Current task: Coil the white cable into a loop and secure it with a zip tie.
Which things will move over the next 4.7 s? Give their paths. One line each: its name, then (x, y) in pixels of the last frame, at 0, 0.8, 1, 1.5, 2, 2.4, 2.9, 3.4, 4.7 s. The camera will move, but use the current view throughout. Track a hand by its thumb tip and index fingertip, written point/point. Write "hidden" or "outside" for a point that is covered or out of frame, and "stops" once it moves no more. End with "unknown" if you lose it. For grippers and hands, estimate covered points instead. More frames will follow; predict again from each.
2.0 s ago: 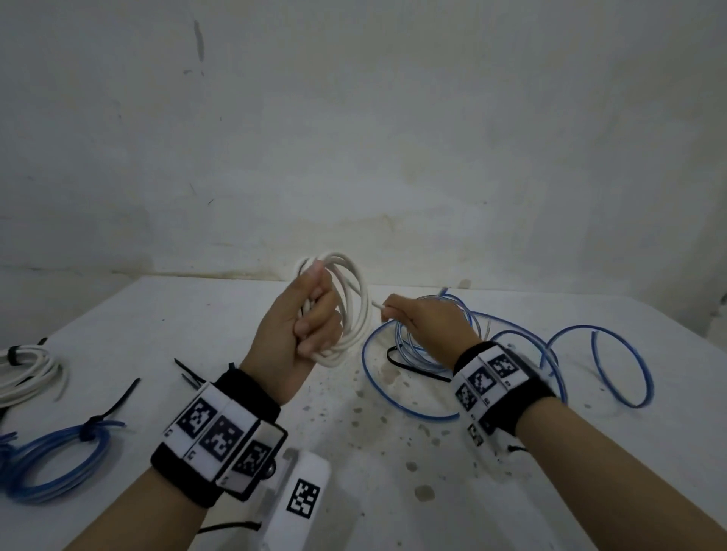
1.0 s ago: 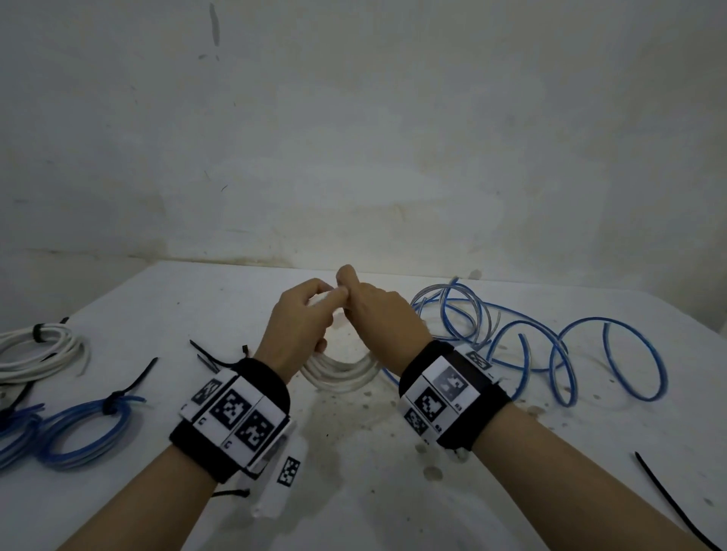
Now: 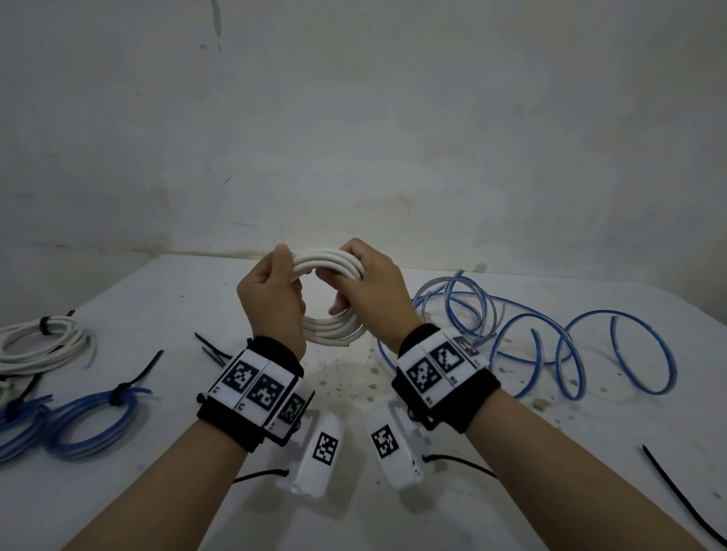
white cable: (327, 295) (265, 296) (378, 306) (615, 381) (442, 325) (341, 340) (343, 347) (343, 353) (349, 349)
black zip tie: (679, 493) (705, 499) (712, 500) (726, 504) (617, 280) (361, 308) (341, 289) (363, 283) (358, 298)
left hand: (284, 241)/(301, 268) (248, 236)/(244, 277) (388, 253)/(370, 288) (650, 329)/(598, 348) (437, 271)/(422, 306) (334, 273)/(334, 310) (329, 280)/(333, 279) (344, 286)/(357, 304) (343, 287)/(354, 309)
right hand: (322, 265)/(334, 270) (335, 353)/(345, 331) (474, 386)/(500, 376) (673, 516)/(712, 499) (542, 299)/(538, 301) (353, 321)/(347, 323) (343, 304)/(340, 309) (351, 296)/(362, 251) (358, 296)/(362, 291)

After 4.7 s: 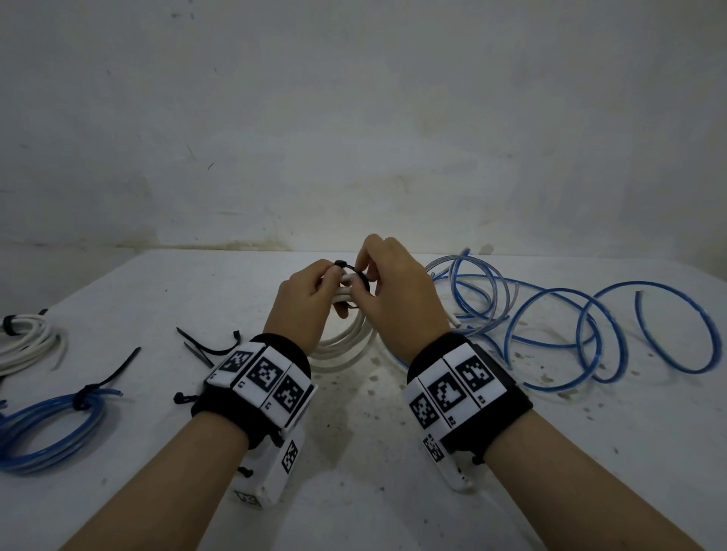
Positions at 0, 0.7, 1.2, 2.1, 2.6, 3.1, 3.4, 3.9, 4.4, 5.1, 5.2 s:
white cable: (344, 335) (341, 330) (331, 315) (335, 319) (357, 339) (336, 340) (282, 333) (111, 309) (108, 345) (91, 350) (93, 348)
black zip tie: (350, 270) (341, 261) (313, 263) (318, 266) (362, 286) (340, 263) (293, 256) (83, 266) (113, 315) (98, 320) (103, 320)
left hand: (335, 265)/(349, 289) (326, 260)/(344, 277) (296, 254)/(312, 261) (310, 256)/(326, 272) (349, 270)/(361, 292) (352, 297)/(334, 264) (301, 279)/(278, 260) (45, 240)/(52, 245) (27, 352)/(36, 330) (18, 340)/(28, 322) (32, 324)/(46, 311)
right hand: (352, 273)/(357, 267) (334, 266)/(344, 256) (365, 275)/(355, 274) (354, 271)/(334, 269) (356, 241)/(363, 250) (342, 209)/(337, 217) (284, 217)/(286, 225) (125, 285)/(111, 256) (119, 325)/(136, 302) (71, 351)/(120, 306) (102, 326)/(139, 287)

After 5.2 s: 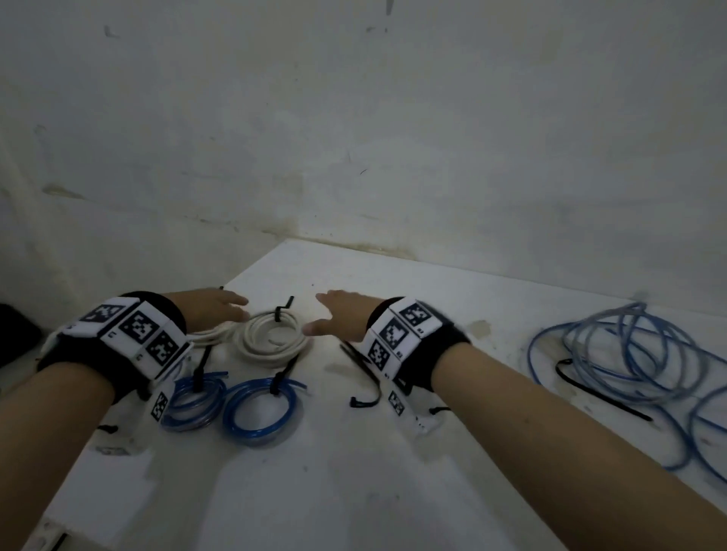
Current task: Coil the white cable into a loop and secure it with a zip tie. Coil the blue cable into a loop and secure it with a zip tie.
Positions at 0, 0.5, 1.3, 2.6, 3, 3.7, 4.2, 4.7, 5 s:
blue cable: (619, 375) (619, 375) (618, 333) (568, 321) (556, 328) (481, 225) (480, 239) (557, 323) (513, 240)
left hand: (249, 315)/(248, 301) (524, 359)/(513, 345) (559, 278)/(592, 278) (568, 271)/(611, 291) (599, 271)/(596, 322) (495, 179)/(524, 212) (557, 224)/(571, 254) (620, 278)/(611, 340) (588, 188)/(607, 225)
right hand: (301, 327)/(318, 292) (611, 424)/(598, 405) (637, 431)/(659, 454) (674, 305)/(646, 269) (608, 284)/(589, 276) (575, 275)/(567, 287) (573, 290)/(541, 294) (654, 236)/(624, 242) (619, 298)/(600, 309)

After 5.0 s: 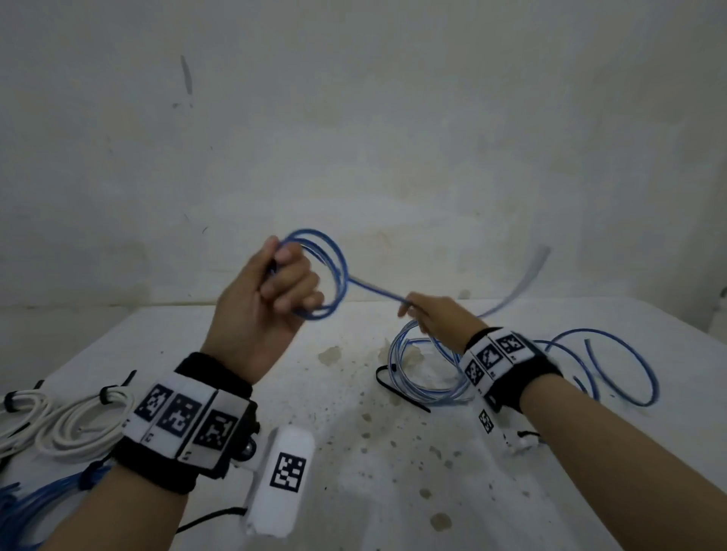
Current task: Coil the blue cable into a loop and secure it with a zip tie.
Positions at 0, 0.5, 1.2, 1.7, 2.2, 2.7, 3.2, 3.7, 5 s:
blue cable: (316, 274) (259, 272) (325, 319) (283, 360) (252, 296) (289, 376) (309, 365) (304, 375) (224, 391)
left hand: (284, 235)/(286, 263) (279, 261)/(290, 285) (299, 280)/(302, 302) (274, 306)/(277, 336) (229, 270)/(238, 276) (320, 315)/(313, 348) (273, 303)/(278, 362) (284, 308)/(300, 347) (200, 335)/(206, 376)
right hand: (408, 305)/(400, 316) (359, 342)/(341, 345) (397, 291)/(392, 284) (434, 216)/(421, 216) (381, 377)/(371, 375) (298, 336)/(306, 338) (301, 328)/(276, 309) (290, 340)/(293, 324) (236, 347)/(246, 343)

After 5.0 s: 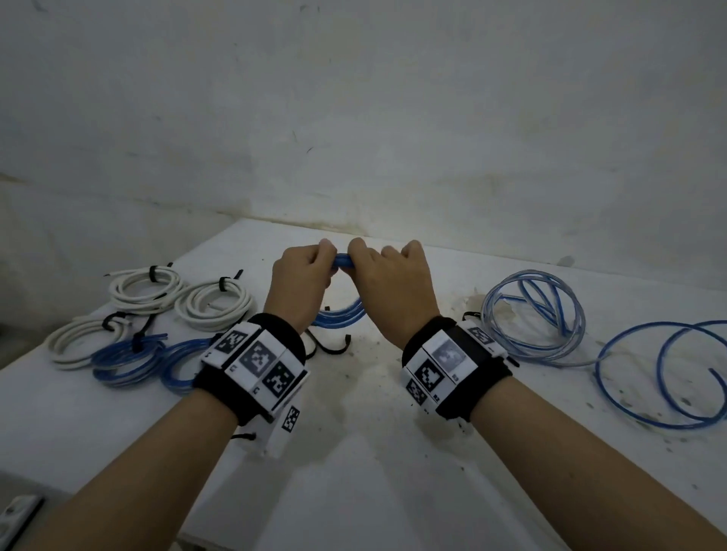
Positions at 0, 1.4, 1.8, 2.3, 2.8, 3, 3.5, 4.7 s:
blue cable: (340, 295) (397, 281) (465, 302) (465, 304) (467, 317) (467, 323) (478, 325) (470, 331)
black zip tie: hidden (463, 299) (521, 292) (491, 301) (477, 268) (473, 272) (506, 253) (480, 276)
left hand: (325, 239)/(331, 277) (381, 236)/(391, 267) (451, 254)/(459, 284) (445, 258)/(456, 271) (446, 262)/(455, 253) (449, 266)/(465, 269) (472, 263)/(486, 275) (475, 270)/(480, 278)
right hand: (352, 259)/(364, 256) (458, 333)/(462, 323) (508, 306)/(516, 300) (484, 309)/(487, 311) (477, 290)/(481, 293) (484, 285)/(487, 288) (498, 264)/(515, 239) (489, 271)/(490, 272)

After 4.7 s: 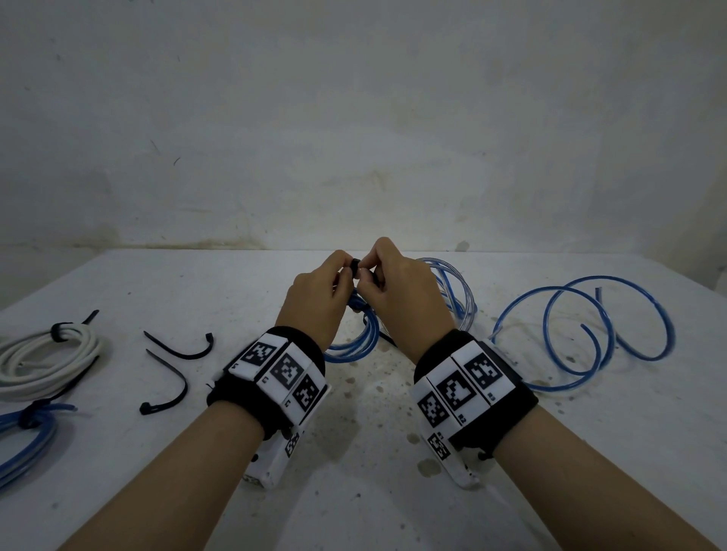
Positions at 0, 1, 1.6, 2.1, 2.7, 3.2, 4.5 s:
blue cable: (354, 332) (236, 324) hidden outside outside outside (95, 471)
black zip tie: (356, 270) (317, 260) (183, 252) (11, 266) (94, 401) (111, 405) (128, 399)
translucent pale blue cable: (444, 293) (444, 293) (444, 293) (444, 293) (444, 293) (444, 293) (434, 305)
left hand: (350, 264)/(359, 273) (310, 247)/(325, 258) (194, 293)/(183, 264) (53, 267)/(53, 255) (64, 406)/(91, 382) (84, 461)/(121, 389) (414, 361)/(412, 336)
right hand: (361, 263)/(365, 264) (318, 222)/(328, 238) (199, 190)/(207, 205) (67, 274)/(66, 281) (126, 401)/(104, 390) (167, 397)/(163, 387) (460, 370)/(445, 336)

